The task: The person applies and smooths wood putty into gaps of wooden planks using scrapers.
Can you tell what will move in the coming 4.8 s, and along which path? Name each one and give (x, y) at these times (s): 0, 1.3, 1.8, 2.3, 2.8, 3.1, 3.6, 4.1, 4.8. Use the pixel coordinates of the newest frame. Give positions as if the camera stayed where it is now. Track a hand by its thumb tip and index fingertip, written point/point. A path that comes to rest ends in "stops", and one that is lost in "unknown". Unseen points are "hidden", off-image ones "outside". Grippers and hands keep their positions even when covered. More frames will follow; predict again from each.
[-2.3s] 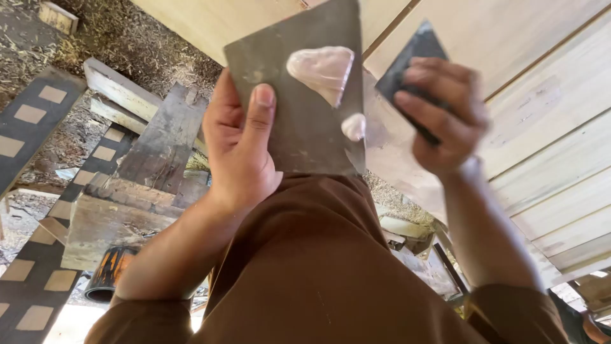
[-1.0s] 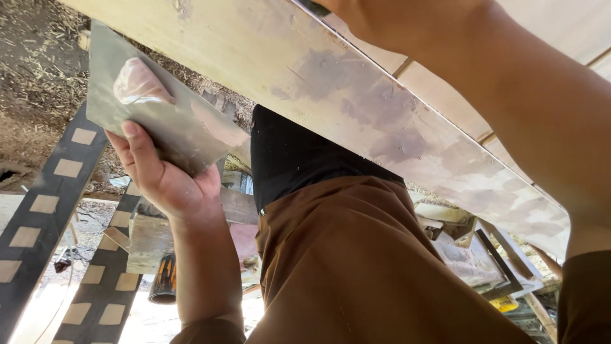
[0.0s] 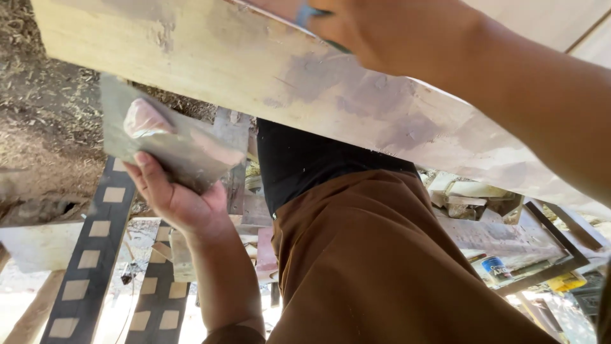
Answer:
grey metal scraper plate with pink putty: (167, 136) (174, 138) (181, 140) (176, 140) (178, 142) (181, 140) (182, 140) (187, 144) (190, 145)
dark blue-green scraper: hidden (403, 48) (386, 42) (374, 31) (363, 24) (357, 20) (365, 30) (343, 21) (358, 25)
left hand: (134, 160)/(122, 134) (143, 155)/(133, 126) (147, 161)/(133, 131) (143, 160)/(132, 131) (148, 160)/(132, 132) (151, 158)/(134, 129) (152, 157)/(140, 129) (156, 159)/(145, 131) (160, 160)/(149, 132)

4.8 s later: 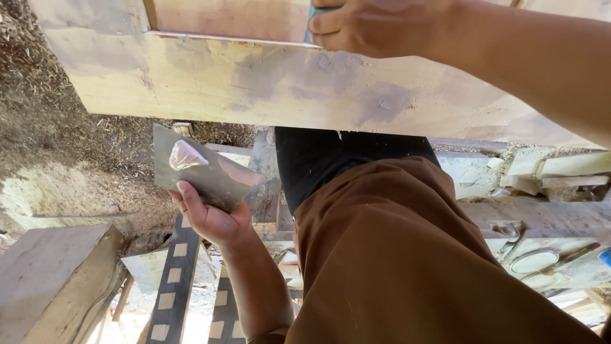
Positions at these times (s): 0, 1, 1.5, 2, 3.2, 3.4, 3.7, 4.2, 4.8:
grey metal scraper plate with pink putty: (202, 169) (201, 168) (213, 166) (227, 158) (268, 162) (291, 148) (368, 117) (454, 118) (405, 68)
dark blue-green scraper: (317, 21) (358, 7) (403, 35) hidden (455, 19) (538, 41) outside outside outside
left hand: (179, 186)/(169, 165) (179, 186)/(168, 168) (190, 183)/(178, 163) (205, 181)/(192, 163) (239, 168)/(243, 160) (253, 156)/(258, 149) (330, 119)/(326, 99) (418, 112)/(424, 87) (382, 59)/(382, 55)
right hand: (344, 29)/(321, 32) (375, 33)/(346, 43) (384, 34)/(362, 25) unknown

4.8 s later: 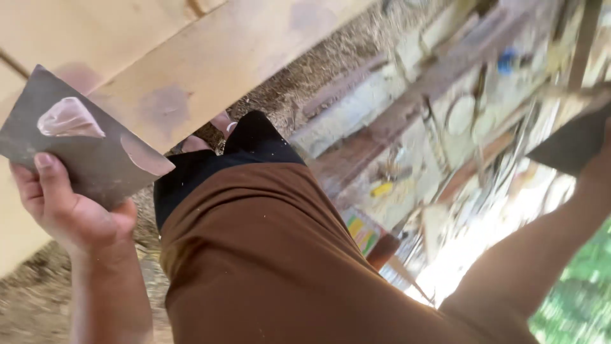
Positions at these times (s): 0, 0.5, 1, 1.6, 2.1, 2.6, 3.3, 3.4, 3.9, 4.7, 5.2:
grey metal scraper plate with pink putty: (81, 141) (388, 109) (371, 107) (258, 106) (186, 131) (167, 130) (104, 285) (122, 289) (107, 235) (104, 215) (89, 224)
dark blue-green scraper: (576, 143) (490, 96) (409, 94) (309, 26) (271, 75) (278, 141) (273, 106) (288, 131) (168, 152) (93, 151) (84, 127)
left hand: (25, 162)/(33, 156) (366, 84)/(372, 68) (344, 90)/(352, 72) (215, 123)/(212, 98) (171, 156)/(164, 135) (141, 160)/(132, 139) (81, 300)/(72, 283) (92, 298)/(87, 279) (90, 261)/(76, 251) (86, 240)/(81, 224) (81, 246)/(77, 229)
right hand: outside (542, 59)/(516, 49) (400, 88)/(414, 63) (314, 73)/(318, 66) (268, 134)/(256, 145) (296, 148)/(306, 142) (283, 114)/(269, 93) (296, 132)/(281, 116) (181, 163)/(169, 170) (119, 188)/(116, 193) (128, 160)/(128, 175)

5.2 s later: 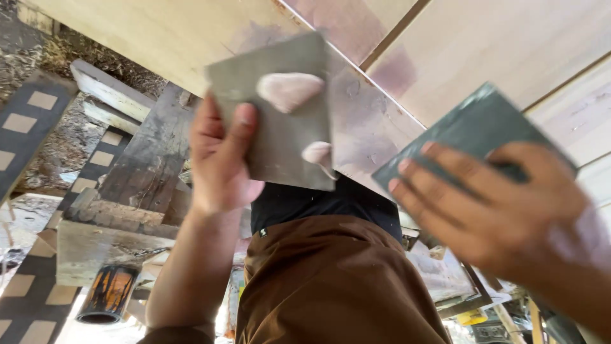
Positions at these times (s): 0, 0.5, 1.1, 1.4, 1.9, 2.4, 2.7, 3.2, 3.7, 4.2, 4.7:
grey metal scraper plate with pink putty: (279, 113) (164, 128) (169, 127) (170, 126) (172, 128) (175, 127) (176, 126) (178, 127) (186, 135) (170, 133) (332, 145)
dark blue-green scraper: (473, 153) (409, 44) (404, 51) (405, 48) (376, 35) (430, 62) (429, 68) (414, 63) (414, 59) (406, 67) (443, 215)
left hand: (247, 114)/(253, 89) (130, 127)/(130, 98) (134, 124)/(134, 96) (136, 124)/(137, 98) (138, 125)/(138, 99) (142, 125)/(143, 98) (144, 126)/(146, 96) (146, 125)/(144, 98) (151, 131)/(149, 102) (136, 131)/(131, 103) (303, 141)/(300, 114)
right hand: (436, 190)/(405, 180) (375, 74)/(361, 71) (370, 90)/(354, 79) (371, 86)/(355, 73) (375, 72)/(353, 63) (395, 99)/(377, 95) (400, 102)/(380, 96) (392, 100)/(367, 93) (411, 84)/(375, 79) (406, 102)/(387, 86) (442, 239)/(448, 240)

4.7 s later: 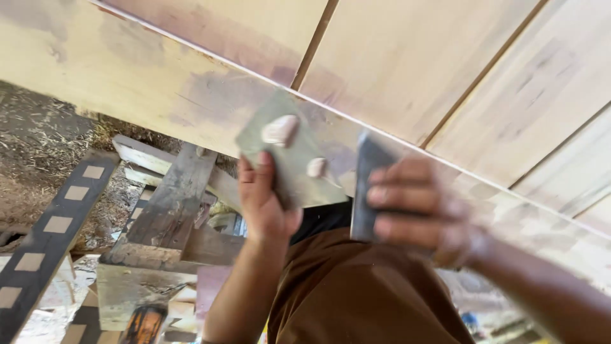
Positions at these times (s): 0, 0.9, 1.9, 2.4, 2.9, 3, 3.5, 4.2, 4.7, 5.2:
grey metal scraper plate with pink putty: (289, 153) (334, 125) (204, 179) (200, 179) (190, 182) (193, 178) (196, 177) (203, 198) (223, 189) (255, 186)
dark blue-green scraper: (377, 189) (446, 123) (359, 67) (306, 72) (291, 67) (319, 80) (403, 82) (396, 83) (392, 83) (414, 88)
left hand: (260, 153)/(256, 132) (315, 141)/(309, 128) (183, 192)/(171, 175) (178, 192)/(165, 177) (171, 194)/(159, 178) (172, 192)/(161, 177) (175, 189)/(162, 170) (183, 209)/(167, 193) (203, 199)/(191, 182) (239, 198)/(227, 178)
right hand: (385, 213)/(380, 210) (423, 155)/(402, 157) (350, 94)/(329, 89) (327, 61)/(293, 63) (313, 56)/(288, 54) (343, 79)/(317, 76) (397, 115)/(367, 108) (252, 44)/(268, 62) (386, 108)/(363, 101) (418, 104)/(397, 94)

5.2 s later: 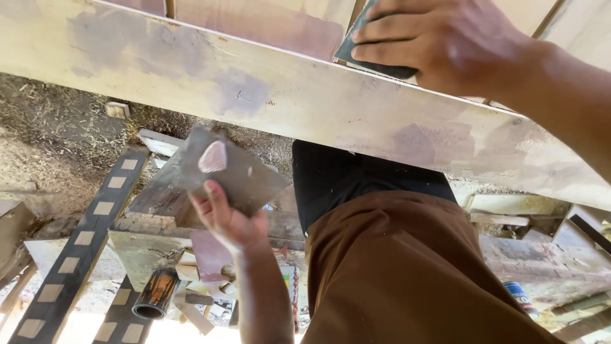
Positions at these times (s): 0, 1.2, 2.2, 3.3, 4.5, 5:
grey metal scraper plate with pink putty: (229, 174) (305, 105) (289, 85) (235, 110) (184, 156) (187, 157)
dark blue-green scraper: (377, 43) (403, 101) (406, 134) (288, 82) (344, 19) (306, 20)
left hand: (210, 188)/(200, 169) (285, 107)/(286, 89) (271, 90)/(269, 74) (218, 116)/(219, 101) (166, 169)/(160, 158) (170, 169)/(161, 157)
right hand: (385, 61)/(357, 53) (380, 145)/(355, 139) (421, 143)/(377, 145) (272, 123)/(270, 122) (343, 45)/(321, 47) (322, 26)/(303, 30)

